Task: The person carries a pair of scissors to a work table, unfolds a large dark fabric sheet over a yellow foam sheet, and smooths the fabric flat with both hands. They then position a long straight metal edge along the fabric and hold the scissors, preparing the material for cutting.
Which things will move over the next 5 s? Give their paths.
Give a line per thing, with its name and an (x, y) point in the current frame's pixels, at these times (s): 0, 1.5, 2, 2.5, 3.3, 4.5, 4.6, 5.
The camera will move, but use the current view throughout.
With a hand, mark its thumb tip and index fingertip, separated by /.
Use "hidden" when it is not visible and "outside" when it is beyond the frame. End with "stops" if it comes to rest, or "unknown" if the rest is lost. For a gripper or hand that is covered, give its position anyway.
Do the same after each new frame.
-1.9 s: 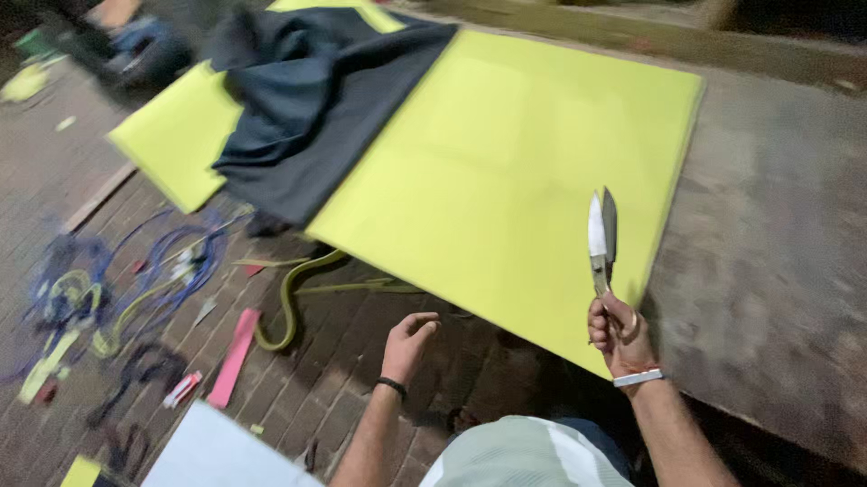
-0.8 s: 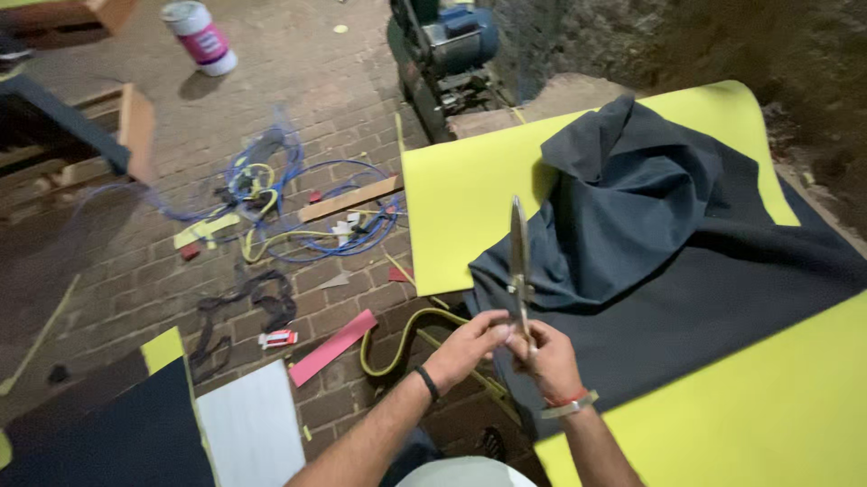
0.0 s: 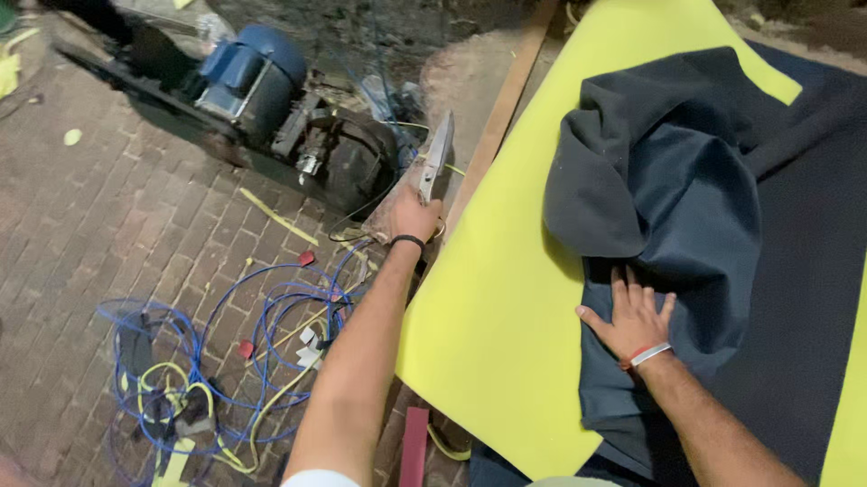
large metal scissors: (431, 173) (453, 195) stops
dark blue-grey fabric sheet: (704, 243) (704, 243) (704, 243) (704, 243) (704, 243) (708, 255) (726, 259) (622, 252)
left hand: (435, 203)/(418, 199) (592, 372)/(557, 313) (601, 349)/(602, 335) (619, 386)/(618, 350) (623, 394)/(617, 370) (601, 381)/(597, 328) (581, 370)/(581, 326) (614, 422)/(626, 396)
right hand: (580, 309)/(620, 262) (664, 443)/(685, 384) (662, 437)/(690, 375) (664, 427)/(706, 380) (673, 431)/(716, 399) (664, 296)/(672, 285) (574, 319)/(568, 295) (614, 446)/(647, 371)

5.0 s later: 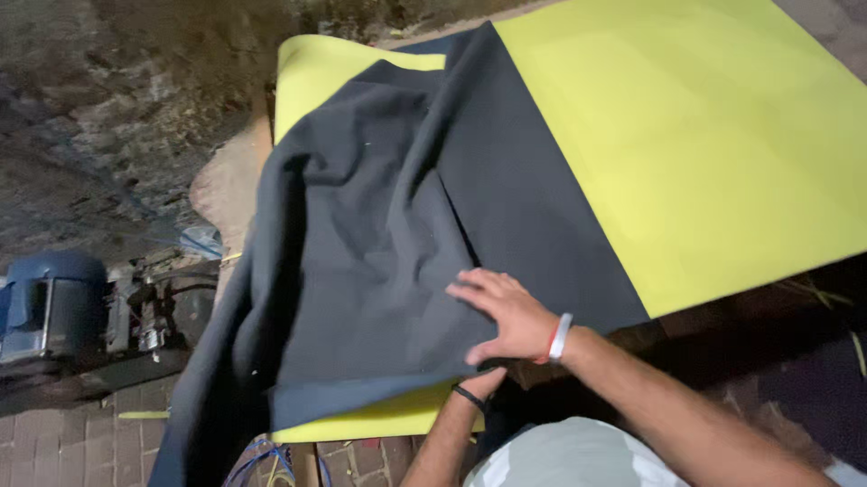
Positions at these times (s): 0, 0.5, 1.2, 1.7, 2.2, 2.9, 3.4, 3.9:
dark blue-grey fabric sheet: (406, 230) (418, 238) (559, 188) (582, 181) (672, 173) (662, 193) (595, 201) (597, 165)
left hand: (517, 347)/(514, 322) (519, 304)/(515, 278) (472, 299)/(490, 280) (660, 231)/(654, 232) (674, 279)/(654, 243) (824, 230)/(784, 199) (747, 223)/(708, 202) (668, 170)/(628, 161)
right hand: (471, 356)/(450, 291) (569, 261)/(564, 236) (831, 202)/(834, 191) (672, 268)/(676, 229) outside outside outside (762, 133)/(755, 97)

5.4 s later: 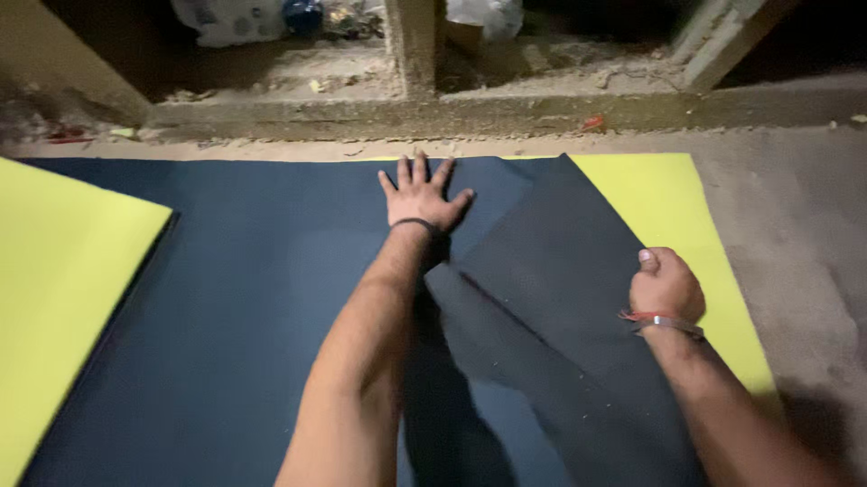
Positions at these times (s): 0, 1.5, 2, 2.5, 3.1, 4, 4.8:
dark blue-grey fabric sheet: (420, 338) (497, 329) (486, 323) (517, 318) (528, 391) outside (508, 442)
left hand: (471, 197)/(448, 159) (622, 240)/(604, 198) (646, 212)/(622, 171) (645, 210)/(622, 168) (609, 291)/(589, 246) outside outside
right hand: (644, 254)/(647, 256) (819, 180)/(812, 168) (803, 232)/(800, 214) outside outside outside outside

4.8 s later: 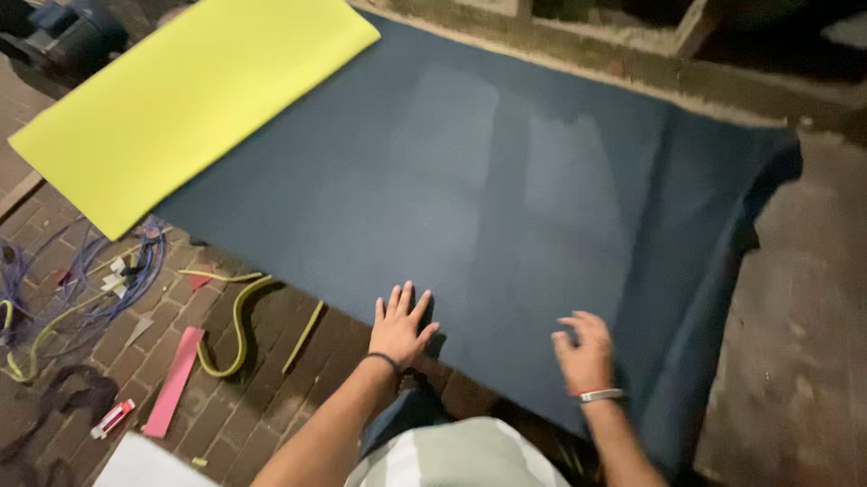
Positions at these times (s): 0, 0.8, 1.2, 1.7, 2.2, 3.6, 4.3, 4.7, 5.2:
left hand: (435, 325)/(426, 292) (421, 211)/(423, 182) (424, 215)/(426, 187) (408, 237)/(408, 208) (468, 168)/(466, 141) (579, 123)/(579, 101) (529, 278)/(542, 247) (486, 412)/(519, 383) (359, 292)/(364, 262)
right hand: (561, 337)/(566, 322) (456, 235)/(483, 216) (454, 232)/(482, 213) (438, 230)/(459, 210) (565, 172)/(597, 166) (614, 197)/(659, 196) (568, 283)/(615, 278) (538, 382)/(588, 376) (446, 335)/(470, 305)

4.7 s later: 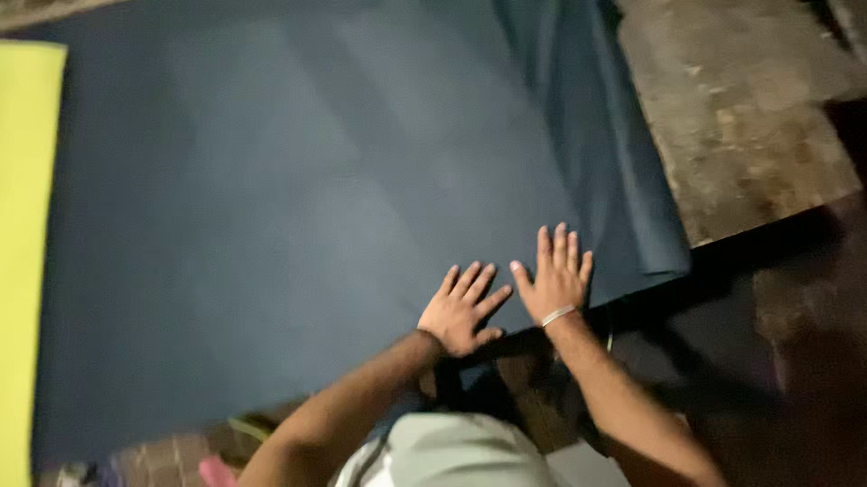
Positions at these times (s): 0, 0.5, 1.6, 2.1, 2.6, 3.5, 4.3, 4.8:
folded yellow foam sheet: (24, 230) (24, 230) (24, 230) (142, 195) (179, 200) (31, 195) stops
long flat metal blade: hidden hidden hidden hidden outside outside (251, 222) (325, 140)
left hand: (499, 326)/(504, 281) (308, 325)/(284, 295) (17, 479)/(19, 468) outside outside/(15, 392) outside (271, 326)/(275, 295) (278, 150)/(257, 119)
right hand: (515, 262)/(547, 226) (414, 290)/(412, 249) (104, 374)/(108, 364) outside outside (55, 392)/(53, 346) (289, 291)/(291, 280) (395, 177)/(400, 176)

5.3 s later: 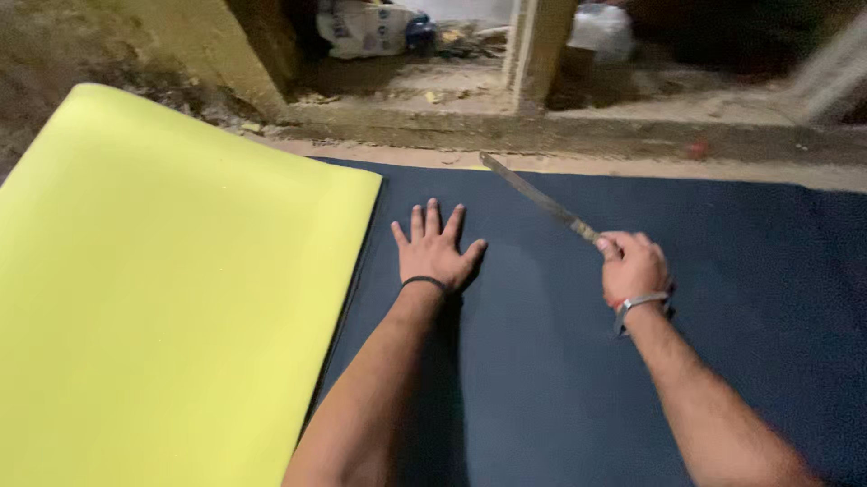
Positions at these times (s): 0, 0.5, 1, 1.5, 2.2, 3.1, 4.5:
long flat metal blade: (542, 200) (479, 166) (494, 168) (506, 170) (601, 181) (633, 225) (662, 200)
thin yellow foam strip: hidden hidden hidden hidden (492, 173) (492, 173) (563, 169)
left hand: (484, 244)/(459, 205) (483, 213)/(455, 176) (483, 213)/(457, 176) (483, 213)/(457, 176) (482, 215)/(456, 178) (480, 195)/(461, 165) (552, 177)/(542, 171)
right hand: (605, 242)/(605, 240) (539, 171)/(541, 165) (571, 175)/(557, 163) (600, 178)/(587, 170) (691, 194)/(674, 177) (715, 262)/(714, 259) (698, 271)/(729, 256)

